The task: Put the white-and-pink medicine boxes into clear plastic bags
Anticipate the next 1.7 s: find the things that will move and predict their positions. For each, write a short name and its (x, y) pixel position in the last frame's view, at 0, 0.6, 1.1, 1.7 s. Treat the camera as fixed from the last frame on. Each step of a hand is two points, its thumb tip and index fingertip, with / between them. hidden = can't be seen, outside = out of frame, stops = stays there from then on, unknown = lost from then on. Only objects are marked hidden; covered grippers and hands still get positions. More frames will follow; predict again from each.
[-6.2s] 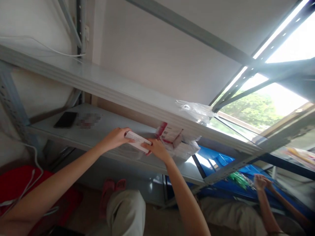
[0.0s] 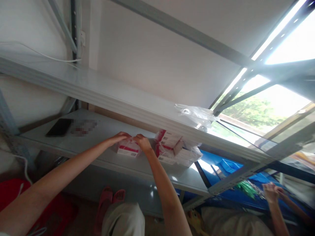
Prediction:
left hand: (129, 137)/(130, 138) (130, 137)/(130, 138) (117, 139)/(121, 141) (123, 150)/(122, 134)
right hand: (135, 141)/(133, 141) (134, 138)/(134, 138) (141, 145)/(142, 144) (136, 156)/(140, 139)

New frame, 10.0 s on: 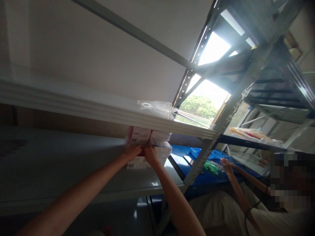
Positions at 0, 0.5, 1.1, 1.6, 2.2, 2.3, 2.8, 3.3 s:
white-and-pink medicine box: (138, 161) (119, 154) (79, 170) (77, 170) (70, 172) stops
clear plastic bag: (139, 158) (120, 151) (87, 162) (88, 162) (83, 162) (83, 163) (82, 163) (85, 162)
left hand: (138, 149)/(141, 150) (118, 144)/(122, 144) (80, 161)/(80, 160) (78, 163)/(80, 160) (66, 164)/(72, 154) (65, 164)/(71, 155) (39, 163)/(37, 162) (59, 169)/(71, 164)
right hand: (144, 151)/(141, 150) (127, 143)/(123, 142) (91, 159)/(92, 157) (96, 155)/(92, 154) (91, 160)/(90, 154) (94, 157)/(91, 153) (114, 153)/(109, 151) (86, 165)/(84, 164)

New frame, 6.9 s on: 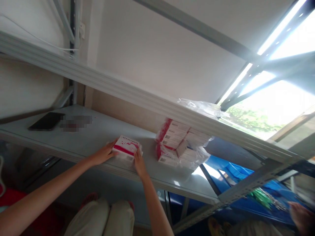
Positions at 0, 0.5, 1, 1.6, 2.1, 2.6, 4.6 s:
white-and-pink medicine box: (126, 148) (127, 149) (125, 150) (125, 149) (126, 148) (126, 147) (107, 121)
left hand: (118, 153)/(121, 142) (113, 158)/(116, 149) (113, 159)/(116, 150) (118, 151)/(121, 138) (118, 155)/(123, 135) (118, 154)/(122, 133) (102, 126)/(102, 118)
right hand: (135, 152)/(136, 145) (141, 149)/(139, 146) (140, 145)/(138, 148) (134, 156)/(138, 141) (132, 159)/(137, 136) (133, 159)/(135, 139) (113, 129)/(118, 120)

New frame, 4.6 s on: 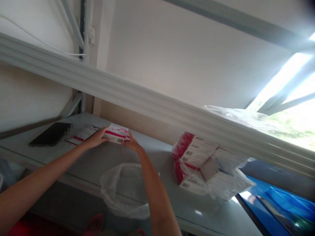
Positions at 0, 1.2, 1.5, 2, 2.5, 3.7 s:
white-and-pink medicine box: (117, 134) (116, 145) stops
clear plastic bag: (127, 190) (140, 195) (151, 220) (169, 218) (179, 230) outside
left hand: (110, 138)/(111, 127) (122, 164)/(123, 166) (156, 172)/(157, 181) (149, 171)/(150, 154) (160, 210)/(159, 192) (139, 212)/(145, 205)
right hand: (122, 142)/(128, 130) (170, 184)/(166, 175) (167, 186)/(172, 169) (173, 184)/(165, 175) (174, 192)/(168, 181) (189, 198)/(189, 200)

